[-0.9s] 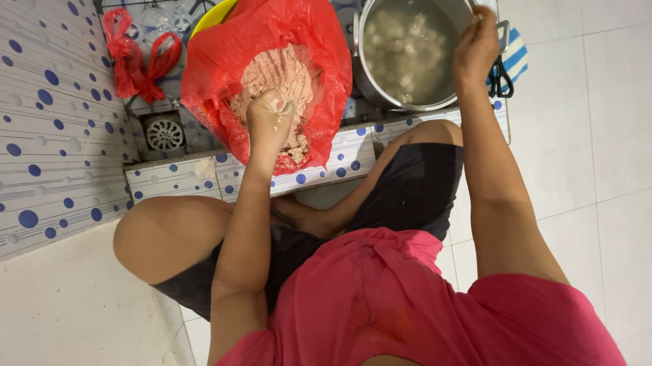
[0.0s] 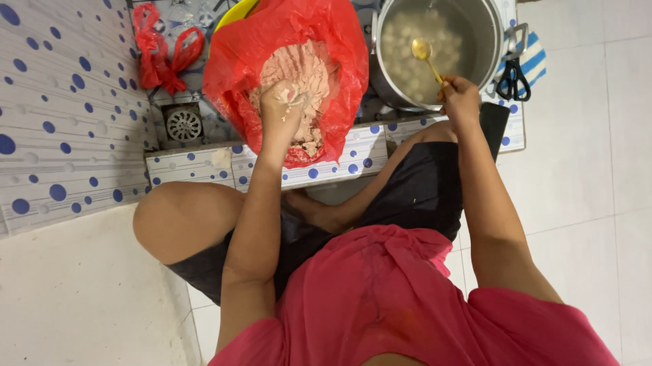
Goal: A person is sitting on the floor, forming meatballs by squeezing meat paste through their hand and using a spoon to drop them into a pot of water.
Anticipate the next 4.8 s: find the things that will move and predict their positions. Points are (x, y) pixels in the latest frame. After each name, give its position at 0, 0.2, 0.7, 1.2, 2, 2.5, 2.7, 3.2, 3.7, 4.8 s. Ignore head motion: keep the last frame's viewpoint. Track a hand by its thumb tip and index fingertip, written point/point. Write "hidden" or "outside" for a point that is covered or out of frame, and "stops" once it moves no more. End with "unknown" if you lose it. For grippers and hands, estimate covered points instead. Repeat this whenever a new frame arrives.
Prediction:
gold spoon: (432, 67) (391, 86) (343, 132) (381, 98) (401, 84) stops
handful of pink meat paste: (288, 95) (283, 90) (306, 91) (280, 91) (299, 92) (291, 98) (293, 101) (296, 96) stops
left hand: (306, 97)/(298, 101) (314, 91)/(299, 93) (338, 107)/(335, 102) (284, 79)/(279, 77) (285, 73)/(301, 84) (320, 99)/(305, 87) (318, 98)/(308, 100) (320, 88)/(311, 88) (323, 94)/(313, 90) (310, 78)/(310, 98)
right hand: (446, 82)/(440, 77) (413, 103)/(407, 106) (365, 137)/(357, 135) (401, 111)/(394, 105) (410, 100)/(405, 93) stops

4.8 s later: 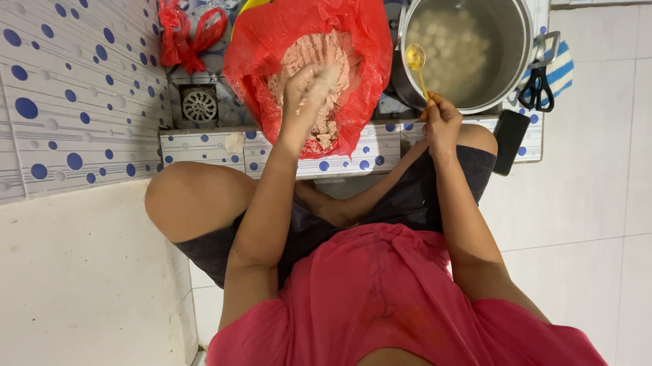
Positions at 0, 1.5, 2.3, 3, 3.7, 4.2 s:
gold spoon: (422, 81) (393, 89) (390, 96) (349, 136) (357, 106) (337, 125)
left hand: (333, 68)/(331, 89) (327, 100)/(325, 95) (343, 84)/(323, 88) (319, 78)/(310, 82) (305, 60)/(327, 64) (295, 61)/(314, 71)
right hand: (431, 100)/(425, 91) (408, 106)/(404, 106) (404, 111)/(399, 121) (364, 148)/(357, 142) (380, 135)/(372, 116) (364, 146)/(351, 136)

